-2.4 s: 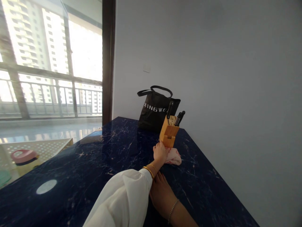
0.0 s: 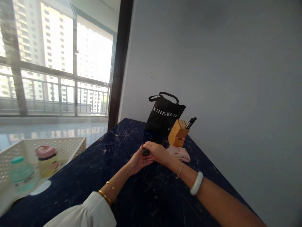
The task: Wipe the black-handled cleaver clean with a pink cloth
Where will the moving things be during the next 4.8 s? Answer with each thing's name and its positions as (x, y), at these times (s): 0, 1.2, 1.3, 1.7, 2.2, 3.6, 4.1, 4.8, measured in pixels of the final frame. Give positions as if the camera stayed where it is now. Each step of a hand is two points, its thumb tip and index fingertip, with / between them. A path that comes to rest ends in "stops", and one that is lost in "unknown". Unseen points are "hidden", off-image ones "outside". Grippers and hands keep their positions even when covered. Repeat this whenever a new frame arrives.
black-handled cleaver: (147, 146) (153, 157) (153, 158) (154, 161) (153, 162) (154, 164) (157, 166) (150, 164)
pink cloth: (179, 153) (176, 151) (176, 151) (167, 151) (165, 152) (166, 150) (177, 152) (162, 156)
left hand: (144, 145)/(152, 152) (147, 158)/(148, 163) (147, 158)/(148, 164) (152, 168)/(151, 168) (151, 171)/(152, 169) (151, 173)/(151, 170) (150, 175)/(151, 172) (152, 171)/(150, 170)
right hand: (149, 152)/(142, 148) (177, 156)/(175, 152) (178, 155)/(177, 152) (166, 157)/(164, 150) (159, 159)/(157, 152) (160, 157)/(157, 150) (172, 155)/(169, 149) (157, 163)/(152, 157)

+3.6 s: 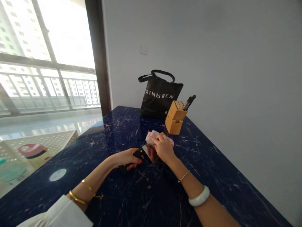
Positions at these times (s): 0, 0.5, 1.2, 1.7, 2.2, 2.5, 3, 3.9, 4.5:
black-handled cleaver: (147, 152) (151, 154) (142, 153) (142, 153) (144, 148) (146, 147) (146, 147) (151, 156) (142, 157)
pink cloth: (158, 137) (172, 137) (153, 144) (151, 145) (157, 149) (158, 151) (158, 151) (178, 141) (158, 147)
right hand: (154, 144)/(150, 137) (168, 140)/(165, 134) (150, 151)/(145, 145) (149, 152)/(143, 145) (156, 156)/(151, 150) (157, 158)/(153, 154) (155, 158)/(152, 154) (171, 140)/(169, 137) (150, 154)/(146, 149)

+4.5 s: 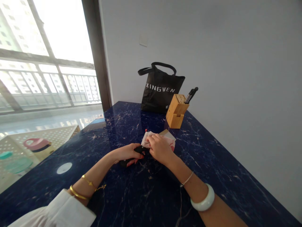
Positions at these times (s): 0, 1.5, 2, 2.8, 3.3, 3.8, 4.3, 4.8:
black-handled cleaver: (143, 150) (150, 148) (150, 148) (147, 145) (145, 148) (145, 148) (147, 147) (148, 146)
pink cloth: (159, 139) (175, 137) (185, 143) (182, 145) (178, 145) (180, 146) (181, 146) (184, 149)
right hand: (151, 147)/(147, 142) (187, 126)/(189, 118) (208, 139)/(214, 134) (154, 143)/(152, 141) (149, 144)/(146, 141) (151, 146)/(150, 147) (153, 149)/(151, 149) (155, 148)/(151, 146)

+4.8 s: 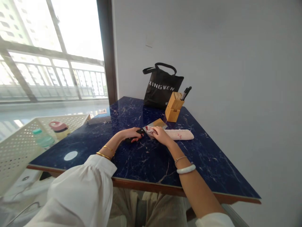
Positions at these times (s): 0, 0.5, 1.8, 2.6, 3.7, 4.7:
pink cloth: (175, 134) (178, 134) (177, 134) (179, 134) (173, 133) (182, 130)
right hand: (153, 132)/(150, 130) (154, 130)/(152, 126) (155, 130)/(152, 127) (155, 133)/(154, 131) (154, 133)/(148, 131) (166, 127)/(164, 124)

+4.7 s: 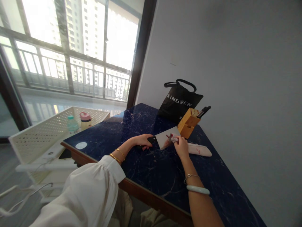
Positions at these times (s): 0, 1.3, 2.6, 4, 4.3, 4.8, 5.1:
black-handled cleaver: (162, 139) (161, 141) (155, 140) (155, 141) (159, 139) (161, 143) (156, 139)
pink cloth: (194, 149) (195, 149) (184, 151) (183, 153) (187, 154) (197, 159) (188, 156)
right hand: (177, 142)/(176, 138) (178, 140)/(177, 133) (162, 144)/(158, 137) (161, 142)/(157, 136) (166, 140)/(163, 134) (177, 139)/(176, 134) (164, 146)/(159, 140)

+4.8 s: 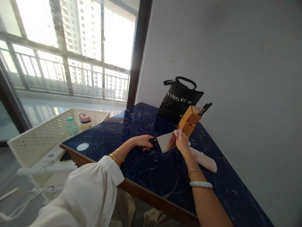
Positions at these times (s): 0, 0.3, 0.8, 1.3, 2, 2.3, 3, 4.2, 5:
black-handled cleaver: (162, 142) (157, 138) (162, 137) (163, 140) (164, 143) (163, 142) (162, 138) (154, 126) (160, 130)
pink cloth: (199, 157) (190, 155) (200, 158) (201, 160) (200, 160) stops
left hand: (152, 148)/(155, 145) (153, 146)/(154, 143) (154, 145)/(156, 139) (155, 147)/(156, 142) (156, 149)/(158, 143) (155, 148)/(157, 145) (157, 139)/(156, 142) (153, 136)/(151, 136) (156, 144)/(154, 139)
right hand: (178, 138)/(177, 132) (165, 145)/(160, 139) (174, 141)/(173, 139) (174, 141)/(172, 135) (179, 136)/(177, 130) (181, 139)/(178, 133) (173, 142)/(170, 137) (179, 137)/(179, 130) (179, 137)/(178, 131)

